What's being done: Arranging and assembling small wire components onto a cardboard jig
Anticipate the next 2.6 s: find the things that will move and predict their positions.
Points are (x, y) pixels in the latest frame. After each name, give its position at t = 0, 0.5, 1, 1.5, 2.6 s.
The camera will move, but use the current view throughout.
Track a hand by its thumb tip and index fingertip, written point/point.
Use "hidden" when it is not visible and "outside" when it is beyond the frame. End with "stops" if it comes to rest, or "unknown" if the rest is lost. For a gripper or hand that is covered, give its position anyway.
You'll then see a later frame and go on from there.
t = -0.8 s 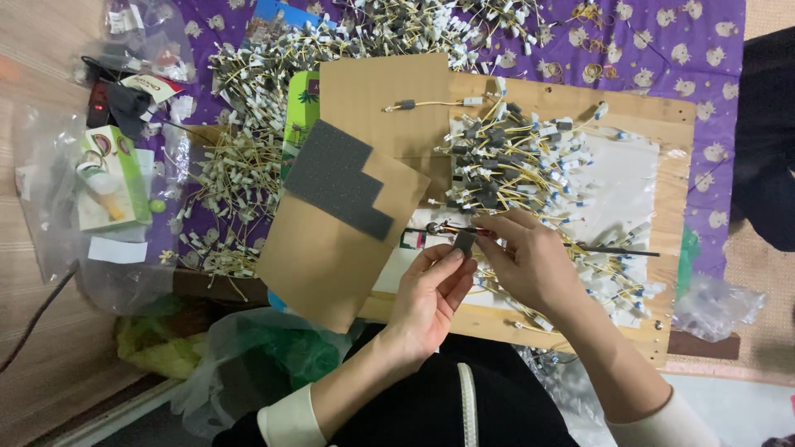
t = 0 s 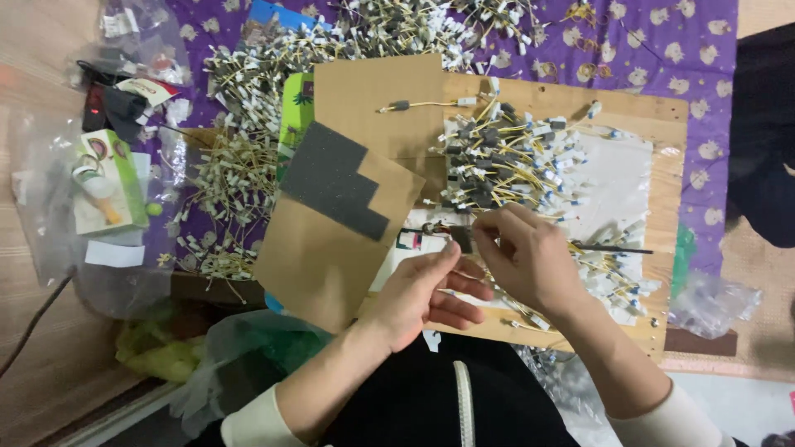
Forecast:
small gray foam strip: (462, 238) (468, 255) (468, 242) (465, 267) hidden
yellow wire with white connectors: (473, 231) (479, 238) (485, 247) (479, 266) hidden
left hand: (455, 240)/(481, 269) (460, 233)/(479, 232) (428, 219)/(458, 197) (468, 289)/(488, 220) (360, 209)/(353, 192)
right hand: (476, 233)/(472, 225) (488, 247)/(481, 248) (490, 256)/(484, 255) (483, 263)/(489, 277) (495, 264)/(512, 282)

